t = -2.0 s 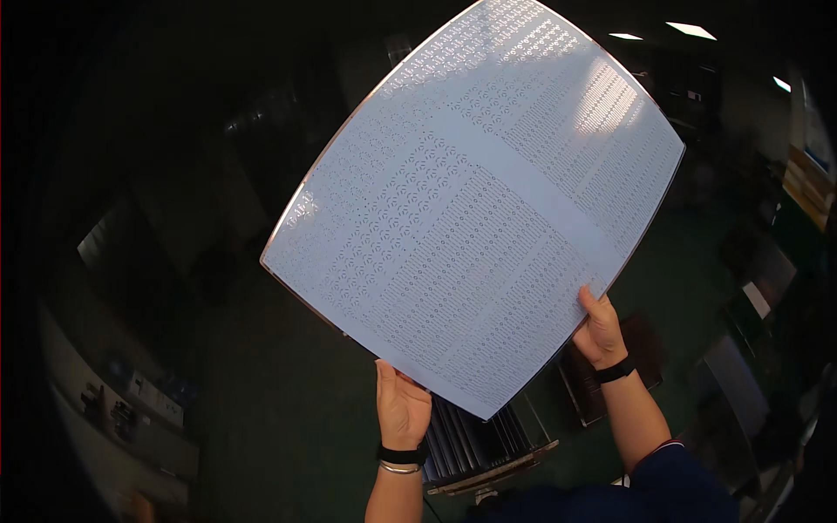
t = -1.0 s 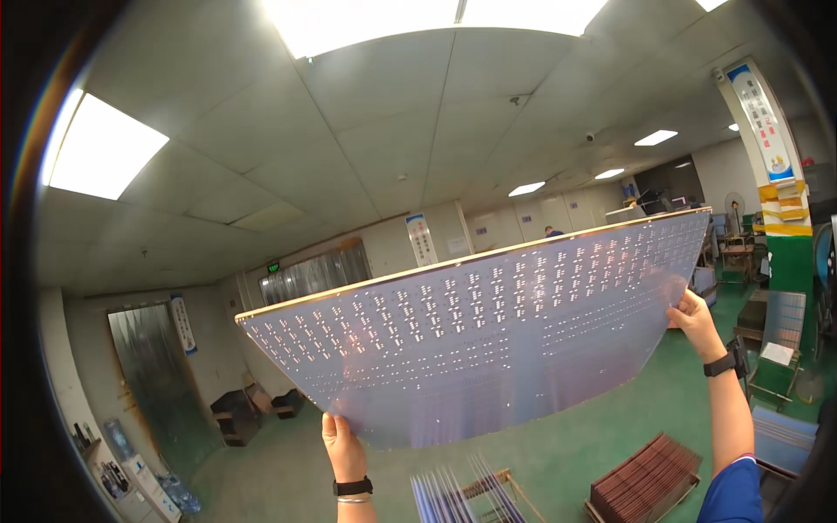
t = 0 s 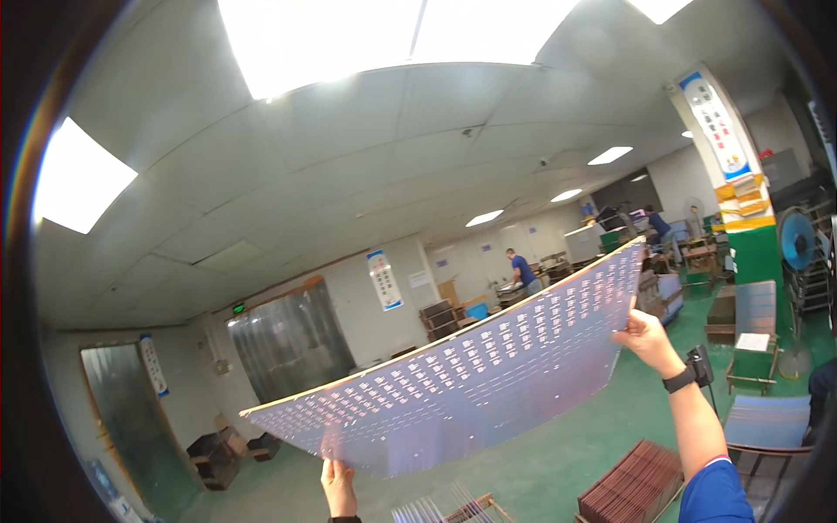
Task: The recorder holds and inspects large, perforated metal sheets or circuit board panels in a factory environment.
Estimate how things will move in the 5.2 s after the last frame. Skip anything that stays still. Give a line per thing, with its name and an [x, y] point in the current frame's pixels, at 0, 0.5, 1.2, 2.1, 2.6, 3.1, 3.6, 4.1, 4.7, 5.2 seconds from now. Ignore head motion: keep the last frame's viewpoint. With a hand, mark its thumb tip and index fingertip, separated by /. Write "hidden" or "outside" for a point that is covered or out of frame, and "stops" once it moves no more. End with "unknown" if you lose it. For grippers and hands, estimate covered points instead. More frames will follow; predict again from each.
light blue circuit board panel: [471, 386] [477, 392] [535, 479] [517, 439] [521, 495] [530, 494] [486, 436] [459, 511] outside hidden
left hand: [335, 457]/[340, 453] [344, 471]/[344, 459] [365, 514]/[375, 514] [366, 518]/[370, 512] outside/[393, 514] outside outside outside outside outside
right hand: [613, 337]/[608, 316] [607, 350]/[601, 331] [628, 390]/[620, 395] [651, 383]/[645, 379] [672, 404]/[648, 408] [661, 412]/[638, 412] [548, 480]/[558, 453] outside/[496, 508] outside/[474, 518] outside

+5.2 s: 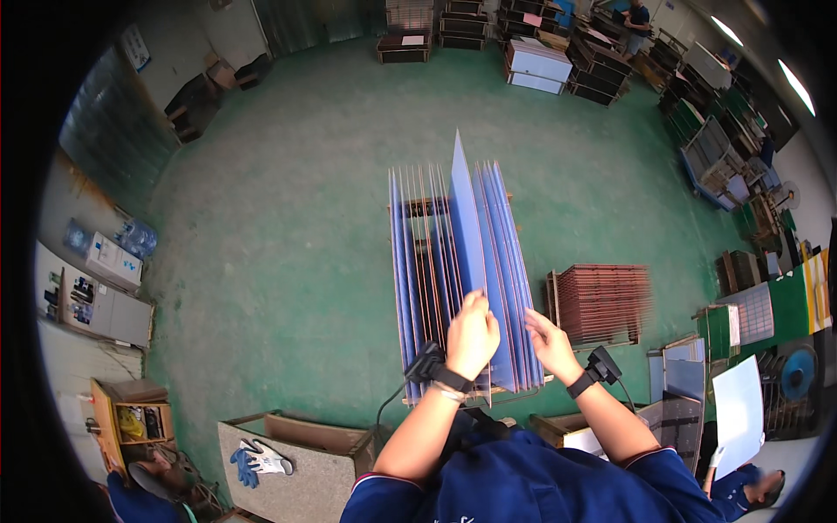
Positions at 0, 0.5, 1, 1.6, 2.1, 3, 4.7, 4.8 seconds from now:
light blue circuit board panel: [467, 235] [430, 257] [456, 212] [477, 266] [496, 241] [531, 229] [567, 196] [565, 196]
left hand: [488, 314]/[485, 307] [272, 313]/[294, 313] [349, 337]/[356, 311] [302, 331]/[312, 324] [294, 315]/[306, 307] [316, 301]/[316, 284] [383, 275]/[352, 201] [384, 275]/[353, 201]
right hand: [534, 331]/[529, 308] [580, 273]/[557, 266] [573, 288]/[558, 265] [701, 278]/[685, 249] [698, 276]/[676, 254] [701, 276]/[700, 262] [712, 304]/[711, 303] [712, 304]/[711, 302]

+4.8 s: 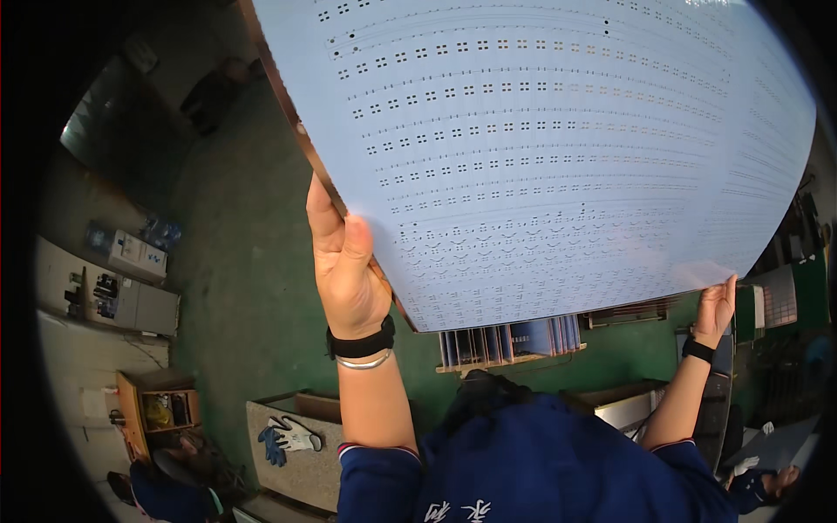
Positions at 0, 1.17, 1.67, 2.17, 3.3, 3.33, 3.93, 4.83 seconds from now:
light blue circuit board panel: [562, 150] [561, 150] [556, 158] [569, 172] [600, 70] [590, 59] [498, 209] [465, 215]
left hand: [353, 225]/[324, 157] [353, 200]/[336, 152] [337, 220]/[332, 197] [337, 236]/[332, 217] [434, 237]/[445, 221] [440, 246]/[454, 236] [447, 284]/[454, 266] [460, 293]/[453, 291]
right hand: [734, 277]/[733, 274] [733, 283]/[731, 265] [712, 279]/[712, 253] [702, 273]/[695, 246] [649, 273]/[673, 219] [662, 266]/[684, 214] [538, 273]/[539, 231] [491, 269]/[486, 235]

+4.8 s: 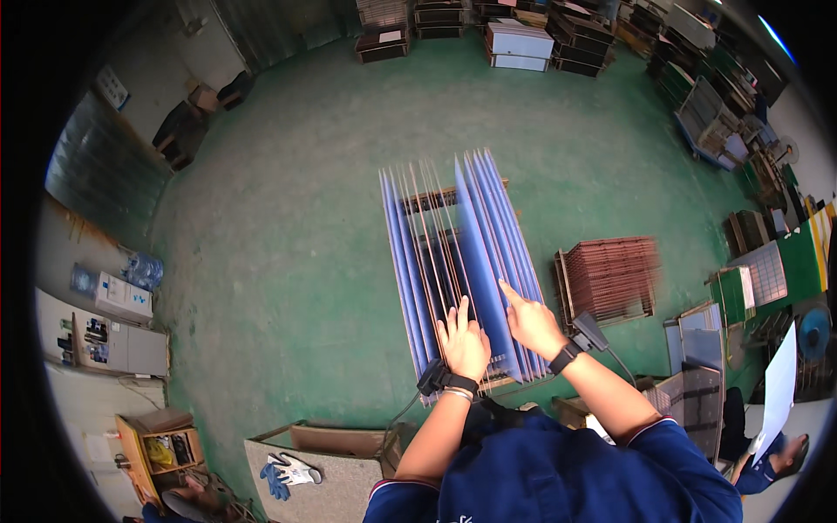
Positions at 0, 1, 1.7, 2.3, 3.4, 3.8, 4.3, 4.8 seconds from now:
light blue circuit board panel: hidden [477, 214] [551, 234] [611, 351] [618, 277] [594, 244] [586, 254] [641, 189]
left hand: [482, 332]/[475, 331] [299, 343]/[320, 312] [351, 317]/[356, 299] [371, 323]/[371, 318] [419, 332]/[408, 304] [411, 340]/[394, 308] [448, 339]/[431, 301] [479, 300]/[473, 270]
right hand: [513, 311]/[505, 279] [610, 258]/[595, 233] [718, 293]/[707, 278] [739, 289]/[738, 274] [730, 319]/[723, 312] [714, 321]/[708, 301] [700, 322]/[695, 306] [715, 342]/[704, 290]

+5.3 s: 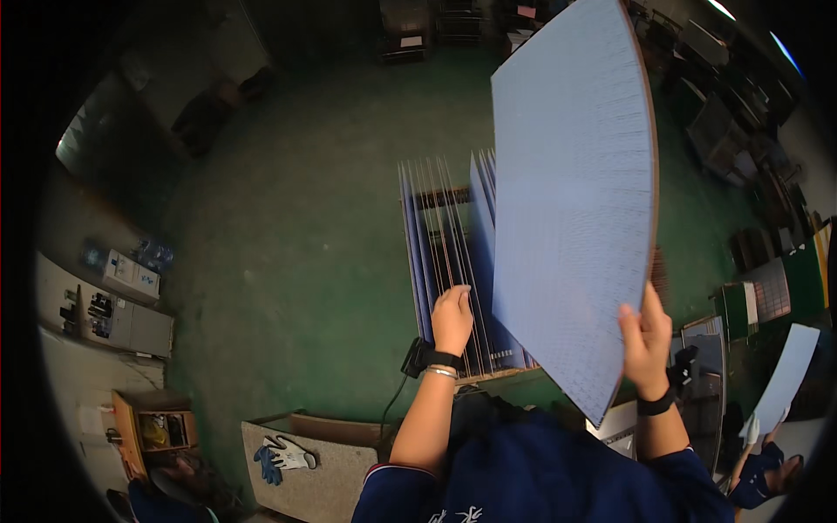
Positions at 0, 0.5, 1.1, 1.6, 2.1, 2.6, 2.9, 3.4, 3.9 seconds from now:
light blue circuit board panel: [575, 209] [518, 250] [513, 247] [488, 248] hidden hidden hidden hidden hidden
light blue circuit board panel: hidden hidden hidden hidden [469, 255] [538, 218] [638, 207] [670, 218] [648, 267]
left hand: [465, 294]/[468, 289] [473, 306]/[478, 296] [470, 308]/[471, 298] [486, 317]/[474, 314] [449, 282]/[454, 275] [315, 260]/[337, 267] [428, 244]/[458, 227] [478, 247]/[490, 235] [411, 263]/[422, 253]
right hand: [626, 306]/[638, 266] [565, 319]/[568, 281] [552, 286]/[552, 235] [516, 306]/[508, 275] [554, 317]/[543, 296] [629, 259]/[607, 247] [687, 287]/[676, 269] [744, 339]/[743, 321] [742, 357]/[737, 341]

